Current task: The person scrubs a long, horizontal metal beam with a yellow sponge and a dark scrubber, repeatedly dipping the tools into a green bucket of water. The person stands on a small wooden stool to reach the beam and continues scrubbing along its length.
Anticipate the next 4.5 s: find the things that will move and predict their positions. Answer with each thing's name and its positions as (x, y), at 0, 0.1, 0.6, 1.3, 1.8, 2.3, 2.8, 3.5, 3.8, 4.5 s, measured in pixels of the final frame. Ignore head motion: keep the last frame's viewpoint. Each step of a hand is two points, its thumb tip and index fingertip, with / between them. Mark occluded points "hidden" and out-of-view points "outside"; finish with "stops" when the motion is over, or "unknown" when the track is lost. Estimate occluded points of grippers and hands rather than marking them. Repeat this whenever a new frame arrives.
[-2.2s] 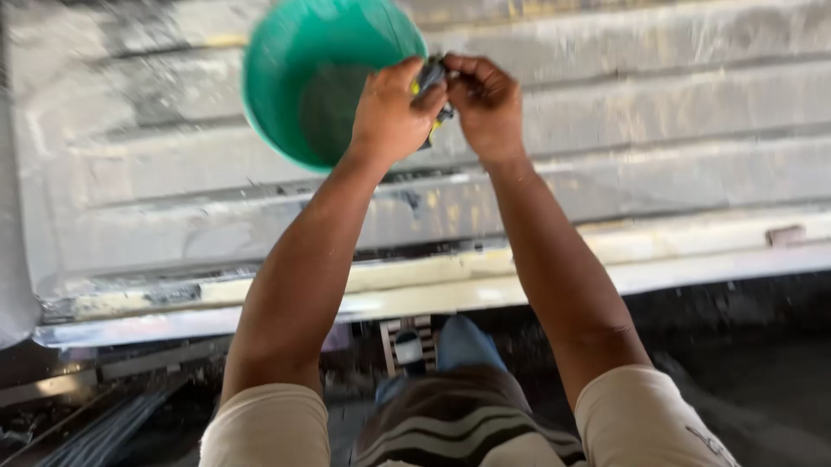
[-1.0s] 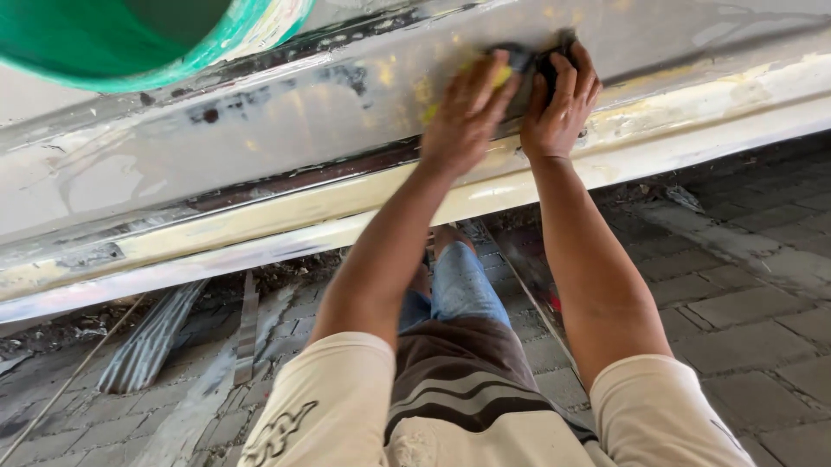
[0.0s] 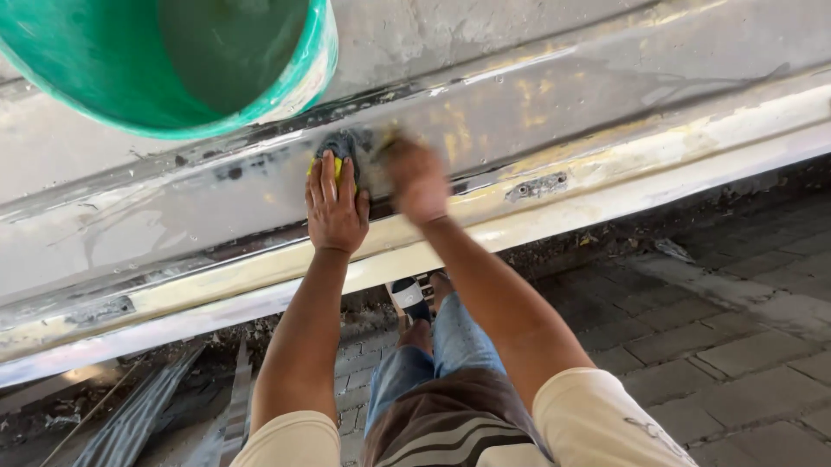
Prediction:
yellow and grey sponge: (334, 161) (336, 160) (332, 176) (332, 174) (329, 176) (329, 178) (327, 177) (354, 240) (475, 214) (339, 235)
dark scrubber pad: (391, 144) (377, 158) (405, 121) (556, 108) (541, 159) (543, 184) (498, 207) (548, 191) (544, 199) (504, 203)
left hand: (364, 194)/(347, 162) (360, 191)/(347, 161) (360, 200)/(339, 169) (363, 201)/(337, 173) (362, 202)/(335, 176) (362, 204)/(337, 177) (358, 200)/(333, 175) (379, 263)/(374, 240) (475, 242)/(489, 220) (348, 254)/(343, 239)
right hand: (401, 173)/(396, 154) (387, 182)/(381, 167) (420, 134)/(415, 116) (543, 130)/(554, 114) (513, 166)/(513, 160) (523, 189)/(515, 192) (494, 219)/(489, 206) (538, 193)/(546, 185) (535, 205)/(546, 195) (483, 209)/(484, 201)

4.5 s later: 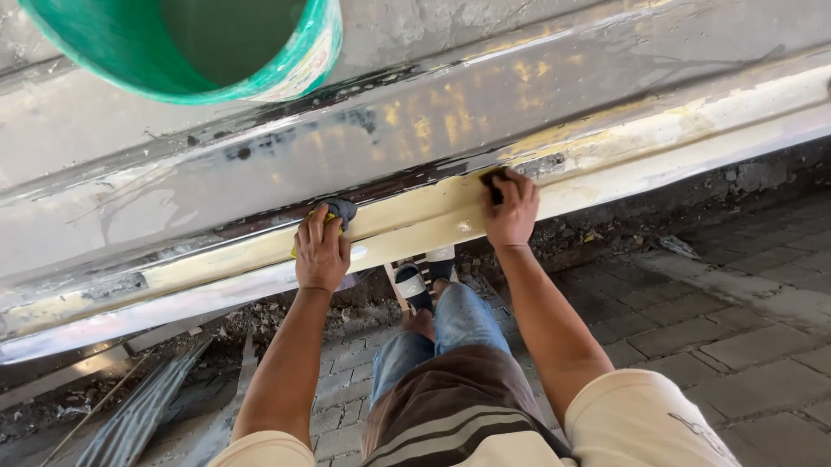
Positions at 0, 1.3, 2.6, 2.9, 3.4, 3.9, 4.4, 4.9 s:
yellow and grey sponge: (332, 217) (310, 220) stops
dark scrubber pad: (496, 184) (446, 199) (382, 228) (528, 185) (425, 200) (373, 216) (375, 230) (432, 215)
left hand: (341, 235)/(337, 220) (330, 232)/(316, 215) (333, 236)/(321, 221) stops
right hand: (475, 190)/(476, 182) (439, 206)/(446, 200) (379, 234)/(377, 235) (518, 184)/(523, 173) (421, 208)/(419, 202) (376, 224)/(375, 214) (380, 246)/(370, 240) (448, 226)/(433, 229)

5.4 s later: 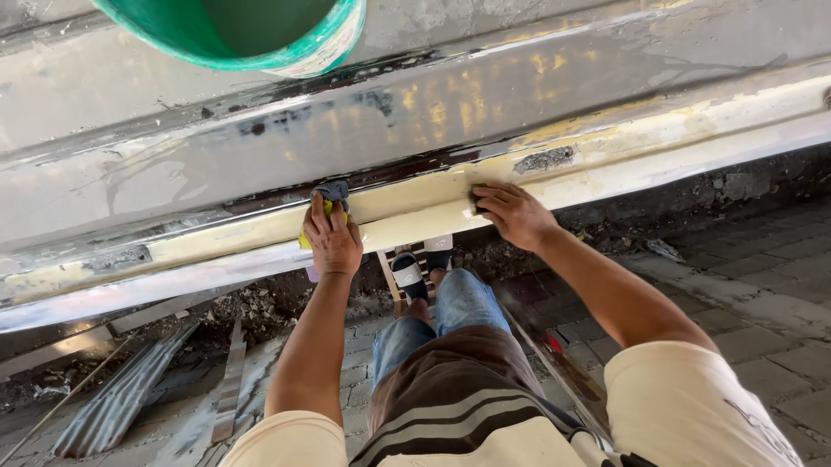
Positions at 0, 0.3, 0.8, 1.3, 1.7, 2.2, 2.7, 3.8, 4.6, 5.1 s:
yellow and grey sponge: (327, 202) (327, 201) (349, 194) (355, 198) (327, 186) (329, 178) stops
dark scrubber pad: (478, 201) (381, 221) (372, 202) (423, 195) (483, 181) (496, 138) (481, 133) (491, 130) (477, 136) (492, 129)
left hand: (349, 219)/(337, 203) (350, 221)/(337, 202) (368, 217)/(359, 199) (371, 221)/(362, 202) (341, 202)/(330, 187) (341, 191)/(328, 178) stops
right hand: (478, 216)/(471, 205) (395, 234)/(388, 227) (385, 226)/(385, 216) (414, 205)/(414, 200) (472, 190)/(481, 180) (484, 138)/(499, 129) (468, 142)/(480, 129) (480, 142)/(491, 128) (464, 158)/(476, 136) (481, 155)/(482, 139)

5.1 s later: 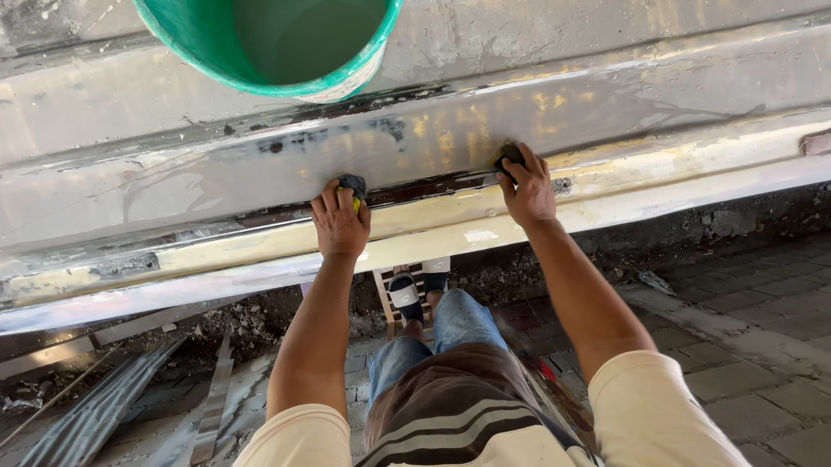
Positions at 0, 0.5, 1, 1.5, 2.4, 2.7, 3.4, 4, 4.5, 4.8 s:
yellow and grey sponge: (351, 192) (351, 191) (352, 194) (350, 191) (430, 223) (423, 243) (425, 234) (444, 164) (412, 180) (430, 171)
dark scrubber pad: (509, 158) (512, 165) (453, 188) (412, 175) (458, 158) (413, 204) (410, 201) (285, 214) (294, 219) (295, 221)
left hand: (362, 206)/(349, 193) (363, 207)/(350, 194) (365, 205)/(352, 194) (363, 206)/(350, 193) (448, 246)/(439, 219) (406, 221)/(397, 188) (409, 223)/(408, 204) (306, 222)/(295, 210) (300, 223)/(295, 213) (301, 231)/(298, 219)
right hand: (496, 181)/(498, 166) (508, 177)/(503, 176) (459, 198)/(455, 181) (414, 189)/(408, 175) (451, 173)/(455, 159) (416, 219)/(414, 204) (413, 246)/(418, 224) (433, 174)/(450, 150) (410, 195)/(410, 171) (428, 184)/(431, 158)

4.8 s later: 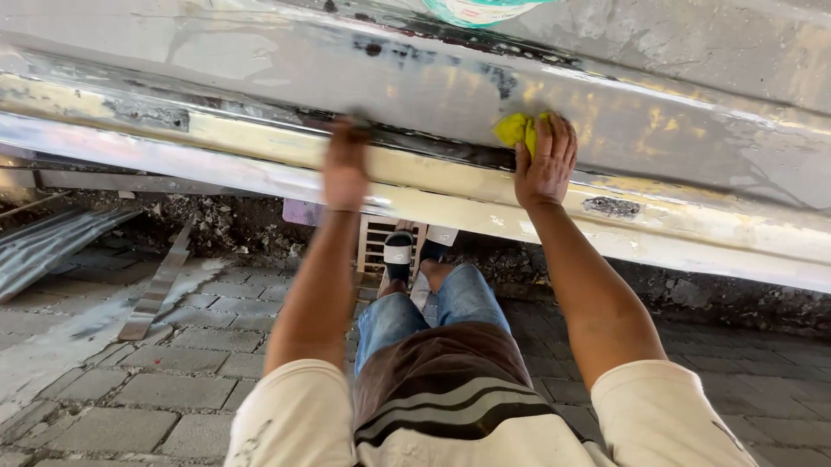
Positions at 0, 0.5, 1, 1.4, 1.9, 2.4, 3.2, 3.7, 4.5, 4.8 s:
dark scrubber pad: (356, 126) (321, 125) (320, 115) (280, 112) (311, 108) (305, 98) (454, 135) (450, 126) (346, 93) (469, 139)
left hand: (360, 139)/(359, 126) (328, 135)/(339, 128) (328, 127)/(327, 111) (293, 124)/(284, 114) (318, 119)/(311, 116) (314, 117)/(308, 104) (449, 146)/(443, 137) (453, 143)/(450, 133) (360, 107)/(358, 98) (473, 156)/(468, 144)

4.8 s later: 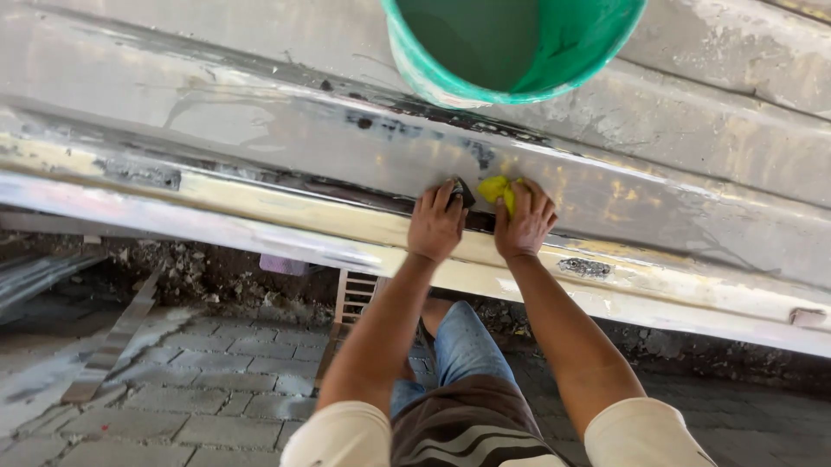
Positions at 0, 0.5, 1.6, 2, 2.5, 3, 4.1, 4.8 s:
yellow and grey sponge: (501, 193) (540, 174) (551, 164) stops
dark scrubber pad: (460, 195) (485, 203) (490, 149) (524, 147) (510, 189) (498, 206) (454, 211) (358, 203)
left hand: (464, 210)/(459, 199) (490, 221)/(484, 209) (489, 175)/(490, 166) (521, 158)/(517, 149) (502, 205)/(503, 195) (500, 219)/(494, 210) (457, 225)/(460, 215) (378, 214)/(381, 205)
right hand: (502, 200)/(516, 180) (530, 181)/(549, 163) (544, 176)/(566, 160) (544, 177)/(567, 160) (544, 181)/(566, 164) stops

